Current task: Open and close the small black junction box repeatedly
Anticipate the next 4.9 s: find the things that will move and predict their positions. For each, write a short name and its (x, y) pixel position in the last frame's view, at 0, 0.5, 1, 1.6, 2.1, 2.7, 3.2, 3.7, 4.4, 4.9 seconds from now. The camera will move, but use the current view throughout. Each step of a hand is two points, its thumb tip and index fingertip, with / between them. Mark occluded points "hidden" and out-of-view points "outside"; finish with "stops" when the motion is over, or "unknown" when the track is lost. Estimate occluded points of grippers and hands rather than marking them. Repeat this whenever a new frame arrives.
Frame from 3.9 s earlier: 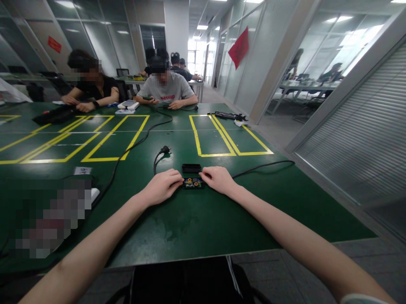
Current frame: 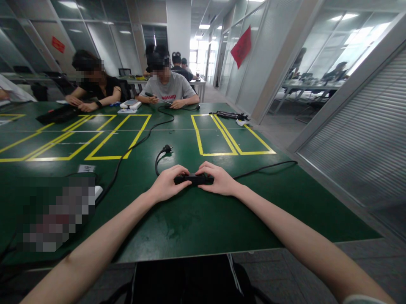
black junction box lid: (195, 178) (195, 179) (193, 175) (195, 177) (192, 178) (197, 180) (197, 177) (202, 171) (261, 139) (257, 149)
black junction box base: (195, 184) (194, 184) (192, 181) (194, 182) (191, 185) (196, 186) (195, 182) (200, 175) (260, 143) (255, 152)
left hand: (190, 182)/(190, 177) (190, 186)/(190, 181) (190, 176)/(192, 175) (192, 184)/(189, 180) (194, 188)/(193, 173) (191, 190)/(194, 183) (193, 185)/(194, 175) (192, 184)/(199, 170) (191, 188)/(192, 187) (191, 188)/(192, 187)
right hand: (200, 186)/(195, 178) (197, 186)/(196, 179) (199, 179)/(194, 181) (196, 185)/(196, 177) (197, 178)/(197, 173) (198, 177)/(203, 177) (199, 185)/(199, 179) (204, 175)/(211, 173) (260, 144)/(267, 146) (253, 154)/(263, 150)

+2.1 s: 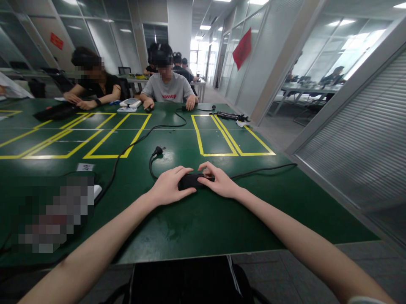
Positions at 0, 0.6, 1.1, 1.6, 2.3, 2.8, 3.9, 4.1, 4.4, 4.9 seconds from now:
black junction box lid: (192, 178) (198, 180) (197, 177) (203, 171) (262, 140) (257, 151) (255, 153) (254, 153) (253, 155) (247, 156)
black junction box base: (192, 185) (197, 186) (196, 182) (202, 175) (260, 144) (255, 153) (255, 157) (253, 158) (250, 159) (243, 160)
left hand: (194, 189)/(193, 174) (191, 191)/(195, 183) (194, 185)/(194, 175) (193, 184)/(200, 170) (191, 188)/(192, 188) stops
right hand: (197, 179)/(198, 174) (199, 177)/(203, 177) (199, 185)/(199, 179) (205, 176)/(211, 173) (260, 145)/(267, 147) (253, 155)/(263, 151) (250, 154)/(256, 153) unknown

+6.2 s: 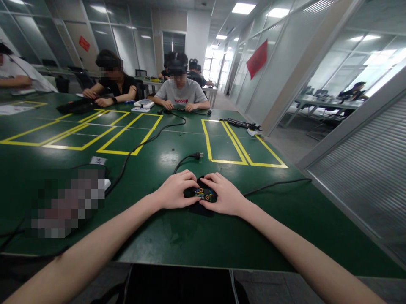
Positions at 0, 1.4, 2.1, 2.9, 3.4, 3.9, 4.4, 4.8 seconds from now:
black junction box lid: (202, 182) (199, 174) (199, 174) (199, 174) (199, 174) (199, 174) stops
black junction box base: (202, 210) (202, 210) (202, 210) (200, 190) stops
circuit board with black power cord: (204, 194) (199, 180) (200, 191) stops
left hand: (198, 199)/(198, 192) (190, 180)/(191, 178) (191, 190)/(190, 192) (194, 189)/(188, 190) (195, 193)/(190, 191) (188, 177)/(191, 173) (190, 176)/(191, 169) (190, 178)/(191, 173)
right hand: (200, 202)/(197, 184) (210, 183)/(208, 181) (211, 191)/(208, 191) (208, 194)/(212, 192) (207, 194)/(210, 193) (208, 179)/(206, 175) stops

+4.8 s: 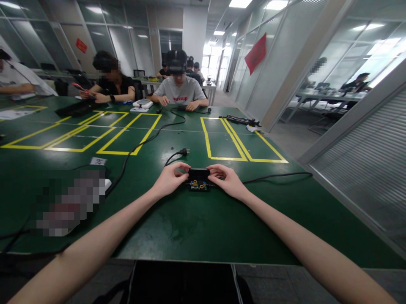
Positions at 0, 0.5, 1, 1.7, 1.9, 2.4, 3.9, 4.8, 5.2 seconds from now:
black junction box lid: (199, 175) (197, 183) (198, 182) (199, 185) (200, 186) (202, 183) (203, 185) (212, 169) (280, 144)
black junction box base: (199, 187) (199, 187) (198, 188) (199, 190) (200, 191) (202, 188) (203, 190) (211, 174) (278, 148)
left hand: (189, 176)/(191, 171) (191, 178)/(189, 180) (192, 175)/(196, 178) (203, 185)/(192, 186) (206, 187)/(190, 191) (206, 188)/(192, 190) (203, 192)/(200, 183) (200, 186)/(205, 169) (198, 191)/(200, 187)
right hand: (208, 178)/(205, 170) (206, 186)/(205, 182) (208, 188)/(205, 183) (204, 193)/(203, 186) (204, 194)/(203, 186) (203, 190)/(208, 193) (205, 192)/(206, 185) (214, 172)/(219, 173) (270, 146)/(277, 147)

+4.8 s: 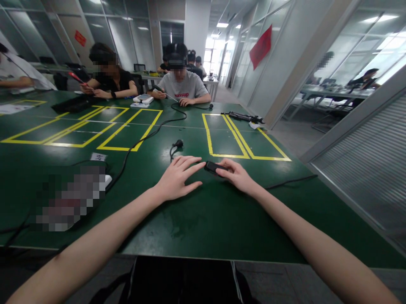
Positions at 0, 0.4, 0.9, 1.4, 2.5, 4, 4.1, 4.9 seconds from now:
black junction box lid: (213, 166) (283, 141) (275, 155) (272, 157) (199, 182) (196, 178) stops
black junction box base: (213, 171) (281, 145) (273, 158) (270, 162) (202, 197) (199, 204) (199, 204) (191, 195)
circuit board with black power cord: hidden hidden (274, 156) (274, 158) (204, 188) (203, 191) (203, 191) (199, 189)
left hand: (201, 183)/(206, 166) (199, 188)/(201, 184) (198, 189)/(200, 185) (198, 189)/(200, 186) (202, 194)/(203, 180) unknown
right hand: (215, 169)/(220, 170) (273, 143)/(280, 145) (268, 155)/(279, 154) (277, 154)/(282, 153) (207, 190)/(201, 185) (203, 197)/(197, 189) (203, 197)/(196, 189) (199, 194)/(196, 188)

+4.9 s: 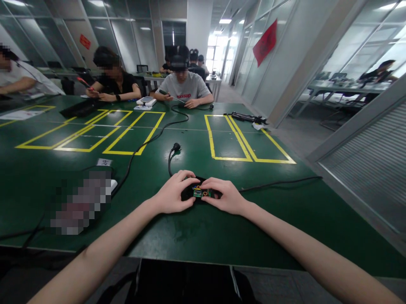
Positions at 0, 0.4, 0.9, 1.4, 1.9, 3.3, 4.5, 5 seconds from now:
black junction box lid: (199, 180) (199, 180) (199, 180) (199, 180) (199, 180) (200, 183) (200, 189) (201, 193)
circuit board with black power cord: (202, 193) (196, 198) (198, 196) (200, 194) (201, 194) (201, 197) (201, 197) hidden
left hand: (193, 198)/(200, 185) (193, 206)/(196, 194) (194, 201)/(194, 190) (186, 191)/(189, 192) (186, 186)/(189, 187) (191, 178)/(191, 177) (192, 185)/(191, 186) (196, 192)/(194, 190)
right hand: (202, 198)/(199, 192) (198, 206)/(193, 199) (198, 201)/(195, 193) (211, 193)/(210, 194) (214, 186)/(221, 192) (208, 184)/(207, 179) (211, 191)/(209, 185) (206, 200)/(205, 191)

